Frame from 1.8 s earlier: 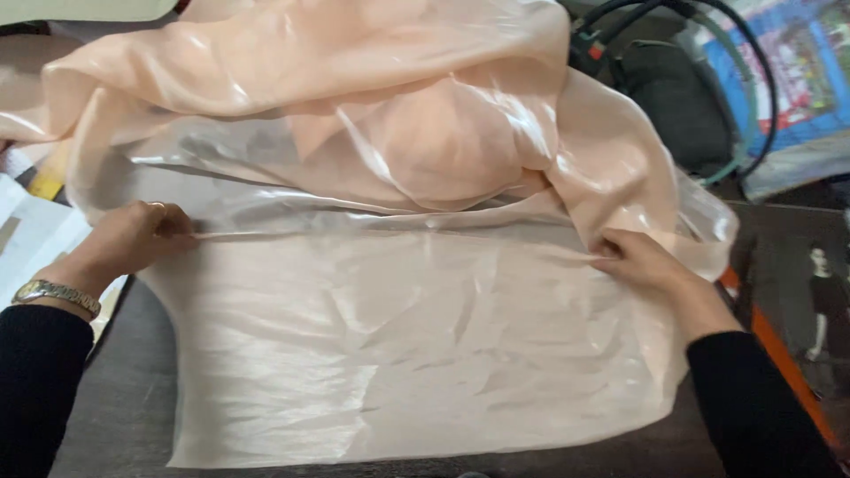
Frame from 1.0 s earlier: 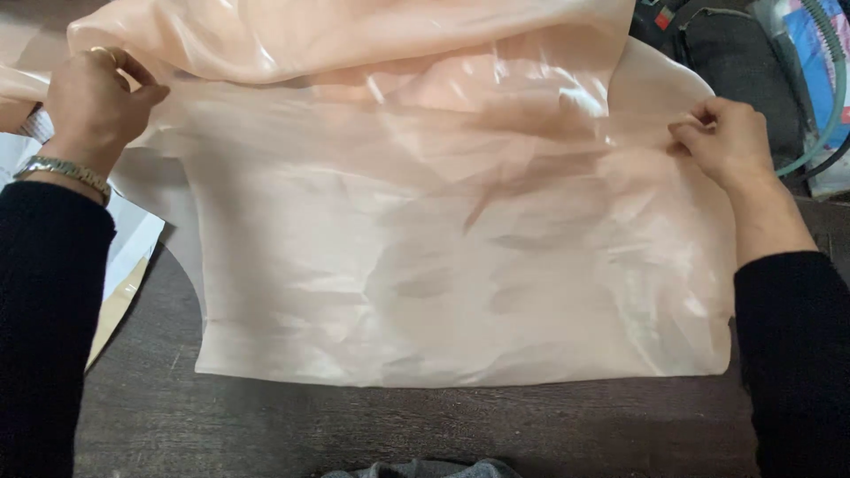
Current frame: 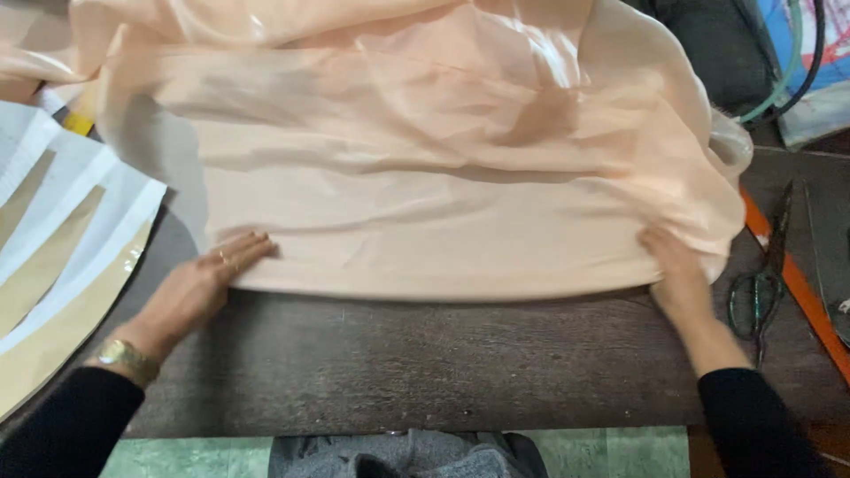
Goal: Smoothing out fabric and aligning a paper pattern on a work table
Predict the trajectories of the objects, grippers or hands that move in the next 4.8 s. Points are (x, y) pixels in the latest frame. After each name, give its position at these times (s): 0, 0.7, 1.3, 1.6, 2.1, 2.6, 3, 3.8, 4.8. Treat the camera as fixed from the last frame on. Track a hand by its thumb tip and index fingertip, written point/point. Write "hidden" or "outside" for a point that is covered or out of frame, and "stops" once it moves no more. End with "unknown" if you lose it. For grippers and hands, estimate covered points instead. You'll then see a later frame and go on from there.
shiny peach fabric: (432, 139) (428, 204) (376, 189) (372, 190) (300, 204) (283, 198) (303, 190) (368, 160) (426, 118)
left hand: (201, 292)/(271, 245) (211, 419)/(230, 362) (186, 342)/(138, 310) (100, 376)/(81, 359) (191, 353)/(141, 352) (193, 357)/(155, 363) (184, 354)/(147, 348) (309, 297)/(276, 246) (435, 105)/(433, 49)
right hand: (664, 279)/(638, 236) (664, 407)/(643, 355) (378, 328)/(356, 288) (375, 324)/(356, 286) (187, 338)/(168, 334) (165, 320)/(168, 314) (222, 217)/(222, 211) (420, 267)/(416, 223) (652, 76)/(650, 76)

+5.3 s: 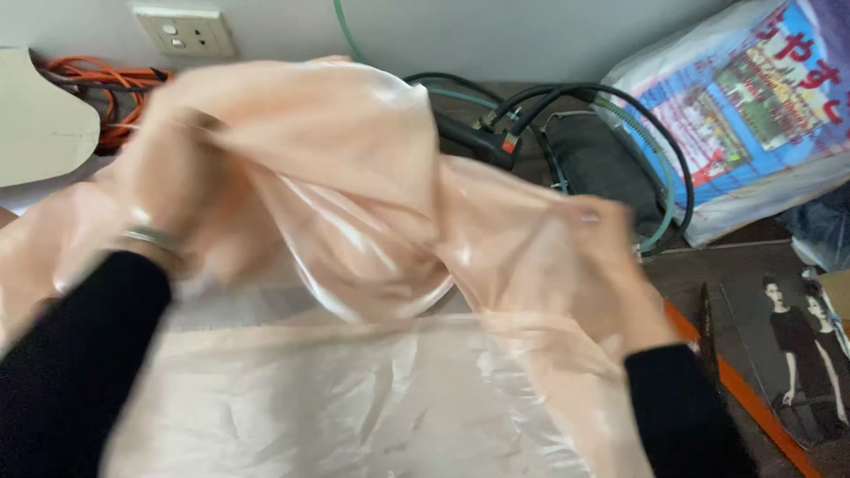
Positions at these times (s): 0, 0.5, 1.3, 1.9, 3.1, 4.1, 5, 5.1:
shiny peach fabric: (359, 272) (328, 277) (349, 277) (337, 293) (362, 274) (342, 302) (365, 315) (371, 327)
left hand: (207, 113)/(237, 101) (59, 145)/(29, 98) outside (221, 263)/(199, 226) (261, 227)/(247, 218) (227, 449)/(198, 403) (381, 455)/(383, 410) (386, 457)/(388, 413)
right hand: (566, 215)/(556, 207) (546, 250)/(543, 233) (640, 156)/(648, 150) (418, 250)/(436, 215) (455, 252)/(454, 234) (445, 335)/(448, 301) (663, 353)/(665, 351) (653, 331)/(655, 334)

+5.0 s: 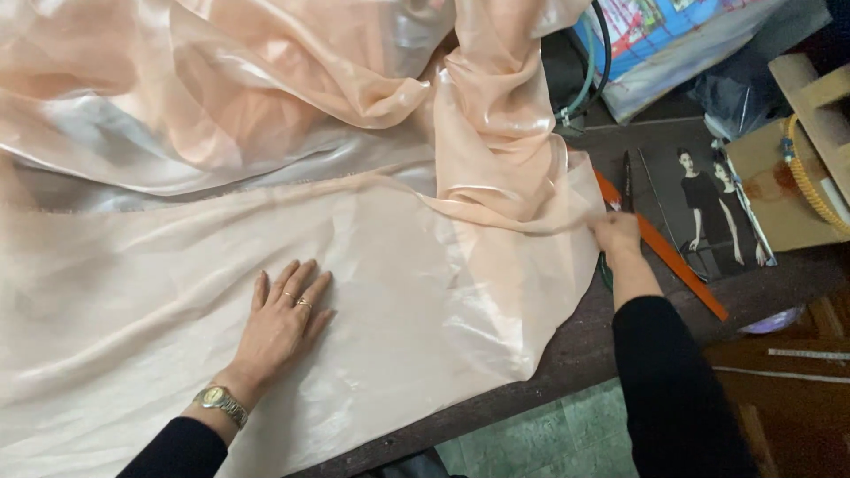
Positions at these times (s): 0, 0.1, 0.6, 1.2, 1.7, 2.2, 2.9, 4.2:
shiny peach fabric: (305, 199) (310, 203) (305, 207) (294, 208) (332, 204) (333, 186) (283, 179) (267, 186)
left hand: (331, 315)/(329, 276) (334, 314)/(334, 276) (335, 315)/(335, 277) (336, 315)/(335, 278) (365, 322)/(361, 281) (291, 302)/(283, 273) outside outside
right hand: (589, 223)/(592, 221) (578, 195)/(580, 199) (586, 218)/(596, 220) (511, 203)/(523, 202) (648, 237)/(667, 252) (526, 180)/(531, 163) (374, 230)/(377, 209) (371, 228)/(378, 208)

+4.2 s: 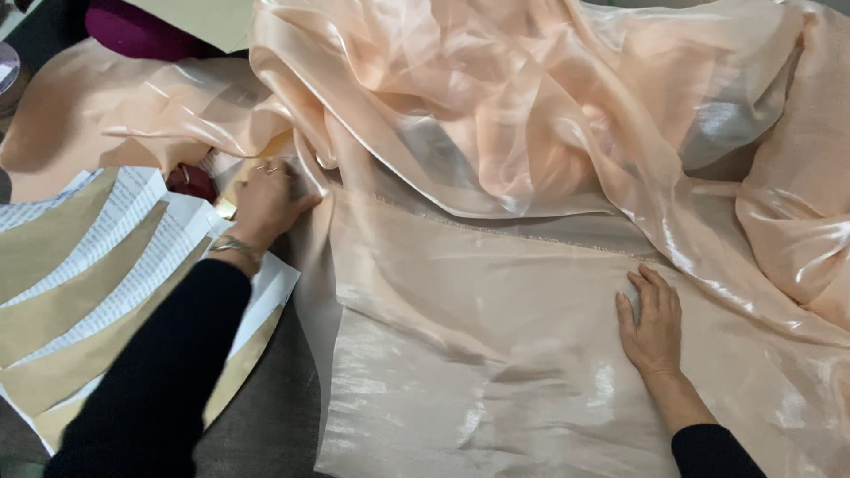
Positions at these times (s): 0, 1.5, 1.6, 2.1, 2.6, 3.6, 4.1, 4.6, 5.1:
shiny peach fabric: (545, 226) (510, 221) (512, 222) (514, 227) (529, 226) stops
left hand: (318, 200)/(289, 176) (327, 165)/(312, 160) (312, 161)/(304, 157) (361, 191)/(364, 178) (378, 216)/(365, 172) (378, 217)/(363, 174) (378, 218)/(362, 174) (379, 218)/(364, 172) (369, 207)/(354, 167)
right hand: (621, 294)/(631, 277) (659, 180)/(656, 182) (655, 182)/(653, 183) (635, 218)/(636, 219) (630, 253)/(644, 214) (639, 230)/(634, 222) (624, 250)/(642, 211) (627, 254)/(643, 212) (602, 256)/(613, 246)

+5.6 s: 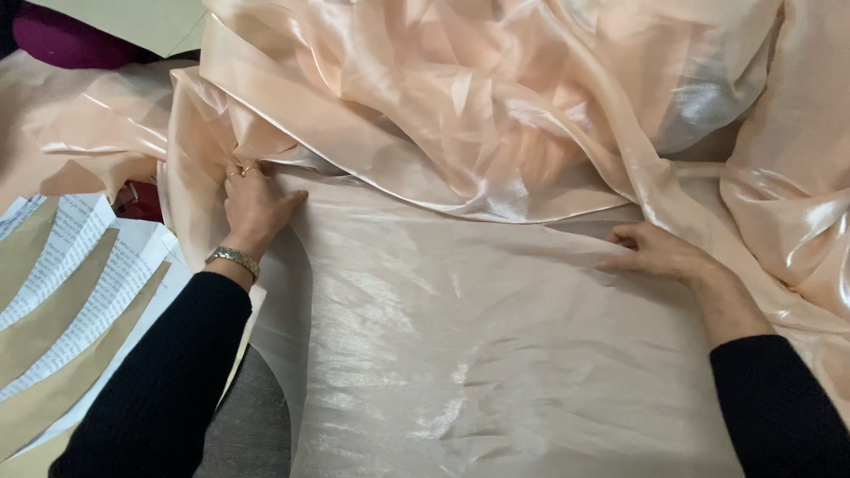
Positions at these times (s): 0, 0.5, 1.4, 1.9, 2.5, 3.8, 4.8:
shiny peach fabric: (505, 226) (511, 229) (488, 226) (518, 241) (524, 249) (533, 314) (533, 290)
left hand: (305, 195)/(260, 168) (276, 191)/(259, 195) (312, 263)/(310, 242) (410, 375)/(395, 326) (365, 377)/(349, 329) (277, 418)/(239, 466) outside
right hand: (598, 265)/(617, 263) (664, 289)/(675, 293) (639, 270)/(652, 270) (676, 229)/(670, 196) (616, 314)/(623, 281) (806, 437)/(778, 415) outside

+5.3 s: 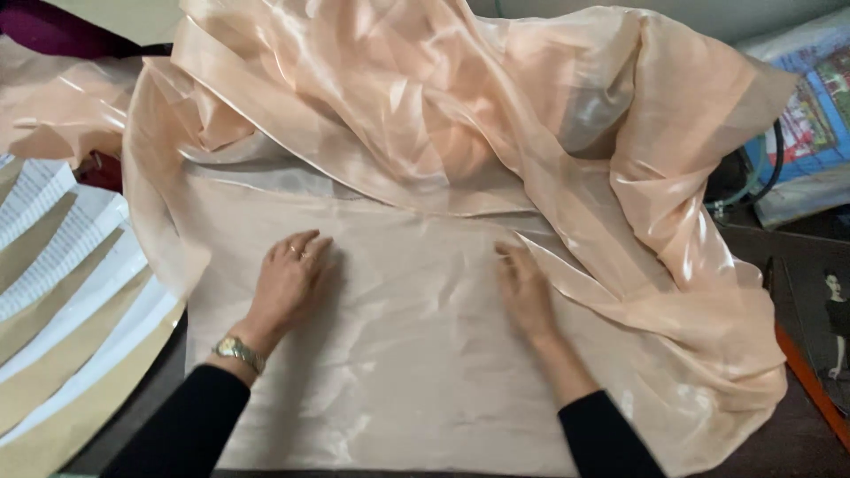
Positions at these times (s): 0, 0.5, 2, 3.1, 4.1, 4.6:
shiny peach fabric: (458, 219) (432, 168) (364, 195) stops
brown and white slashed paper pattern: (66, 305) (66, 305) (50, 321) outside outside (208, 281)
left hand: (329, 268)/(329, 241) (341, 148)/(345, 137) outside outside outside outside
right hand: (501, 262)/(495, 247) (523, 184)/(516, 164) (449, 250)/(448, 226) (439, 274)/(435, 254) (433, 265)/(429, 249) (415, 234)/(395, 229)

